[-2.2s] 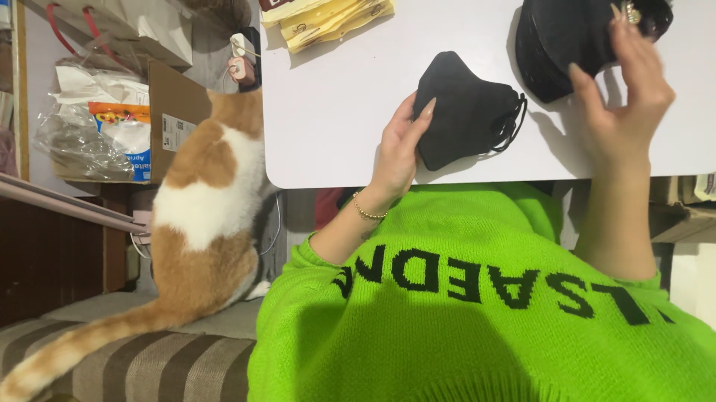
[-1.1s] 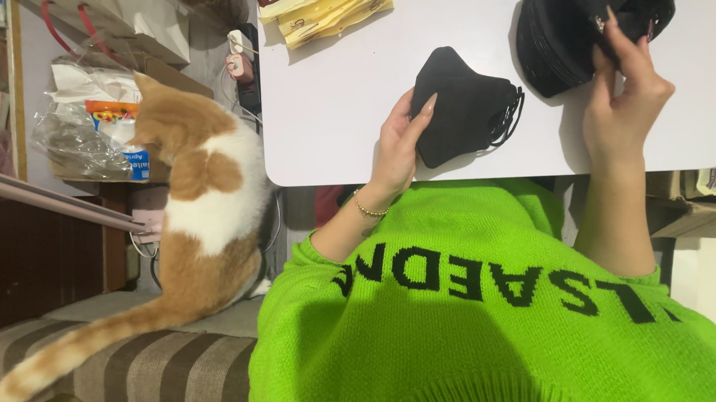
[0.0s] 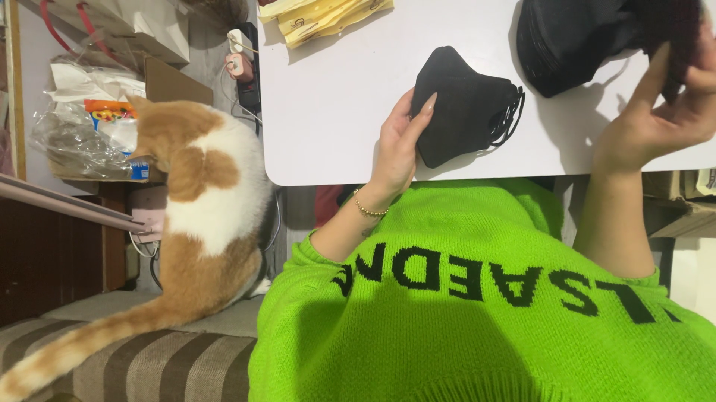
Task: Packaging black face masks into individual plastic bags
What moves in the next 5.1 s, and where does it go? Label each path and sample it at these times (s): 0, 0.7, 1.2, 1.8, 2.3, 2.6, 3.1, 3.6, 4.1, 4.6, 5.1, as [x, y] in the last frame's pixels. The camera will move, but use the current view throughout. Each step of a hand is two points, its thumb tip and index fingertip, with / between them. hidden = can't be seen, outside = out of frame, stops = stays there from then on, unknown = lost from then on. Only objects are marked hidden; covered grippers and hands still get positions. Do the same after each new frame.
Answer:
stack of black face masks: [463, 106] [448, 107] [447, 106] [458, 105] [461, 104] [464, 104] stops
black face mask: [669, 39] [512, 92] [468, 95] [466, 97] [464, 98] [464, 102] [465, 101] [467, 102] stops
black face mask: hidden [579, 29] [579, 29] [579, 29] [579, 29] [579, 29] [579, 29] [584, 23] [588, 23] [603, 18] [626, 31]
left hand: [430, 112]/[434, 83] [417, 111]/[428, 83] [418, 112]/[423, 80] [412, 109]/[420, 80] [426, 112]/[425, 79] [430, 108]/[434, 81] stops
right hand: [663, 51]/[674, 69] [510, 105]/[517, 111] [464, 130]/[450, 123] [465, 144]/[437, 129] [462, 163]/[442, 134] [543, 75]/[556, 49] [565, 68]/[579, 34] [570, 63]/[577, 44] [592, 55]/[593, 33] [589, 56]/[588, 60] [622, 56]/[630, 65]

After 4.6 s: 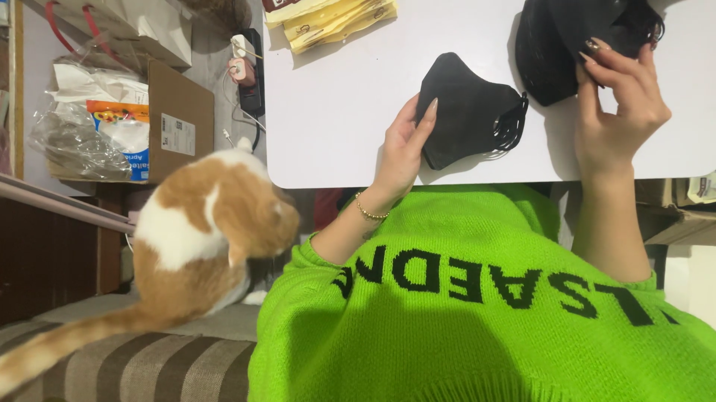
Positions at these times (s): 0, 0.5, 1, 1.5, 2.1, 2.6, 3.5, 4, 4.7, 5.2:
stack of black face masks: [468, 112] [468, 111] [467, 111] [439, 105] [460, 108] [463, 108] stops
black face mask: [469, 109] [469, 110] [468, 110] [437, 102] hidden hidden hidden hidden hidden hidden
black face mask: [599, 28] [621, 41] [631, 49] [491, 86] [466, 99] [467, 101] [467, 109] stops
left hand: [432, 113]/[437, 88] [433, 113]/[437, 88] [433, 113]/[437, 88] [424, 113]/[422, 81] [409, 112]/[418, 86] [413, 112]/[421, 87] [434, 113]/[439, 87] stops
right hand: [585, 65]/[584, 69] [617, 65]/[624, 73] [632, 82]/[642, 68] [477, 113]/[469, 114] [459, 149]/[433, 145] [443, 164]/[436, 148] [549, 80]/[571, 44] [562, 73]/[573, 49] [571, 69]/[583, 41] [563, 76]/[582, 41]

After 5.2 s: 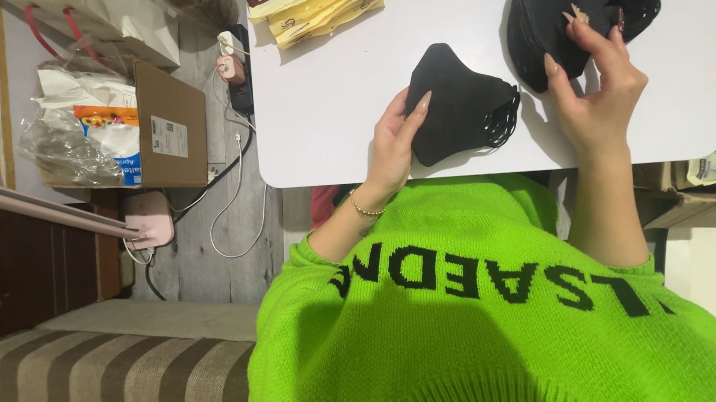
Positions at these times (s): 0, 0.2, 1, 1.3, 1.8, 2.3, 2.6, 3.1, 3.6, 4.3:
stack of black face masks: [456, 105] [456, 105] [446, 96] [424, 97] [446, 96] [448, 95] [450, 98] [464, 108] stops
black face mask: [458, 104] [457, 104] [447, 95] [416, 95] hidden hidden hidden hidden hidden hidden
black face mask: [571, 27] [570, 26] [587, 56] [460, 81] [450, 90] [449, 90] [449, 93] [463, 106] stops
left hand: [424, 109]/[429, 82] [424, 110]/[428, 81] [410, 105]/[411, 77] [402, 107]/[404, 78] [403, 109]/[399, 79] [407, 111]/[402, 80] [409, 111]/[407, 78] [421, 108]/[428, 81] [425, 111]/[428, 80] [434, 115]/[432, 83]
right hand: [554, 63]/[572, 27] [555, 62]/[572, 26] [559, 72]/[562, 63] [461, 118]/[447, 104] [443, 131]/[423, 130] [434, 148]/[420, 130] [433, 160]/[421, 134] [500, 136]/[541, 63] [545, 61]/[556, 35] [548, 63]/[554, 40]

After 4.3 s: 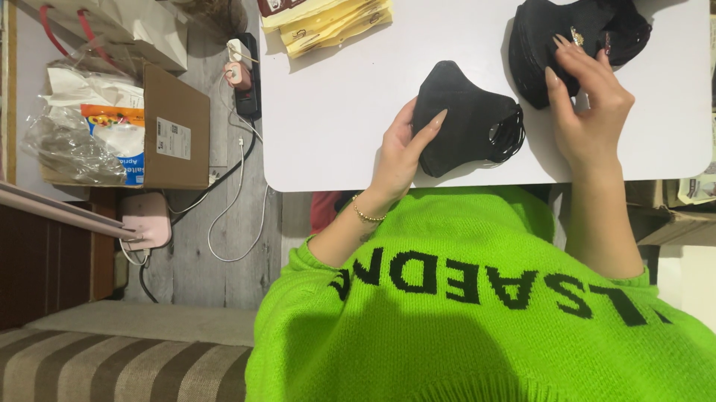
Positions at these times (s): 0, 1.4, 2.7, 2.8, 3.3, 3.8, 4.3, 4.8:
black face mask: [571, 39] [614, 42] [472, 108] [469, 108] [465, 109] [465, 110] [464, 114] [463, 115]
left hand: [438, 125]/[437, 94] [439, 126]/[437, 95] [411, 117]/[415, 89] [411, 117]/[415, 89] [410, 117]/[419, 92] [416, 118]/[422, 91] [426, 119]/[430, 91] [428, 120]/[429, 93]
right hand: [549, 79]/[555, 57] [617, 63]/[623, 56] [460, 147]/[438, 139] [457, 149]/[435, 142] [458, 151]/[433, 146] [448, 171]/[432, 148] [485, 165]/[476, 151] [536, 78]/[550, 48]

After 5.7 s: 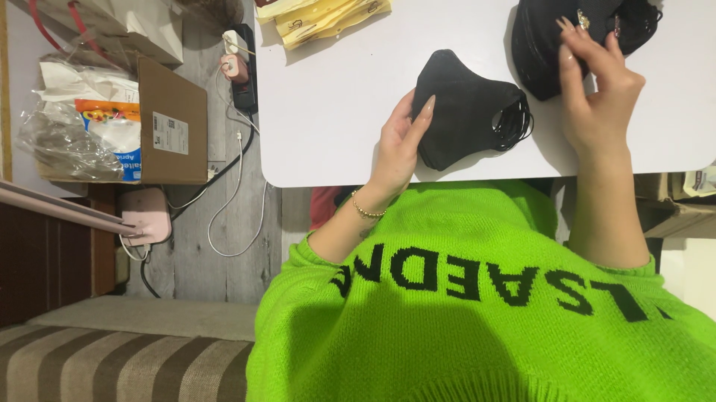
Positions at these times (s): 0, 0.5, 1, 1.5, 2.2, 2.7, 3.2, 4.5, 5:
stack of black face masks: [464, 109] [464, 110] [464, 110] [464, 109] [458, 107] [446, 103] [460, 104] [467, 111] [467, 111]
black face mask: [465, 108] [465, 109] [466, 109] [465, 107] [458, 105] [422, 93] hidden hidden hidden
black face mask: [571, 31] [576, 29] [582, 25] [604, 23] [523, 77] [473, 96] [464, 97] [467, 109] [468, 109]
left hand: [430, 112]/[432, 84] [430, 112]/[432, 84] [430, 112]/[432, 84] [429, 110]/[432, 84] [426, 109]/[429, 81] [418, 107]/[415, 76] [406, 108]/[411, 82] [434, 113]/[435, 85] [433, 114]/[432, 84]
right hand: [563, 56]/[562, 38] [574, 53]/[577, 24] [580, 58]/[586, 20] [610, 43]/[617, 15] [530, 100]/[528, 104] [458, 126]/[448, 122] [455, 135]/[430, 132] [547, 74]/[561, 44] [574, 57]/[572, 38]

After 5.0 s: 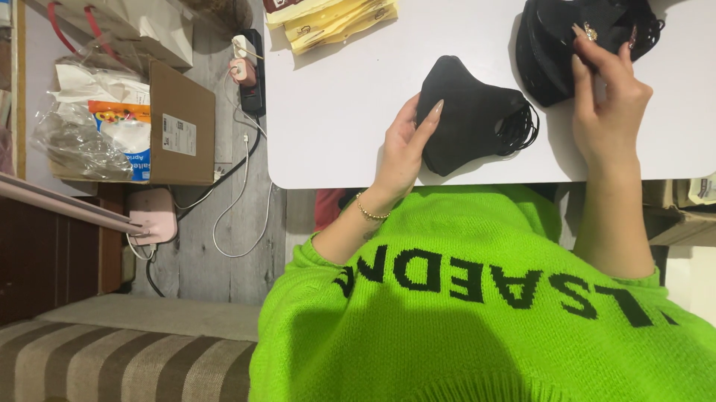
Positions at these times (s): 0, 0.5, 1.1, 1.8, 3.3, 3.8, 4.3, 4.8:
black face mask: [582, 33] [584, 31] [610, 30] [642, 34] [472, 104] [469, 105] [467, 104] [475, 111]
left hand: [437, 118]/[437, 89] [436, 117]/[438, 89] [437, 117]/[439, 89] [435, 114]/[437, 89] [414, 114]/[419, 88] [414, 114]/[420, 87] [421, 113]/[423, 84] [441, 117]/[440, 88]
right hand: [578, 63]/[576, 44] [585, 73]/[579, 42] [604, 57]/[606, 31] [640, 45]/[656, 34] [464, 148]/[449, 145] [462, 152]/[444, 150] [455, 161]/[443, 152] [547, 80]/[557, 61]

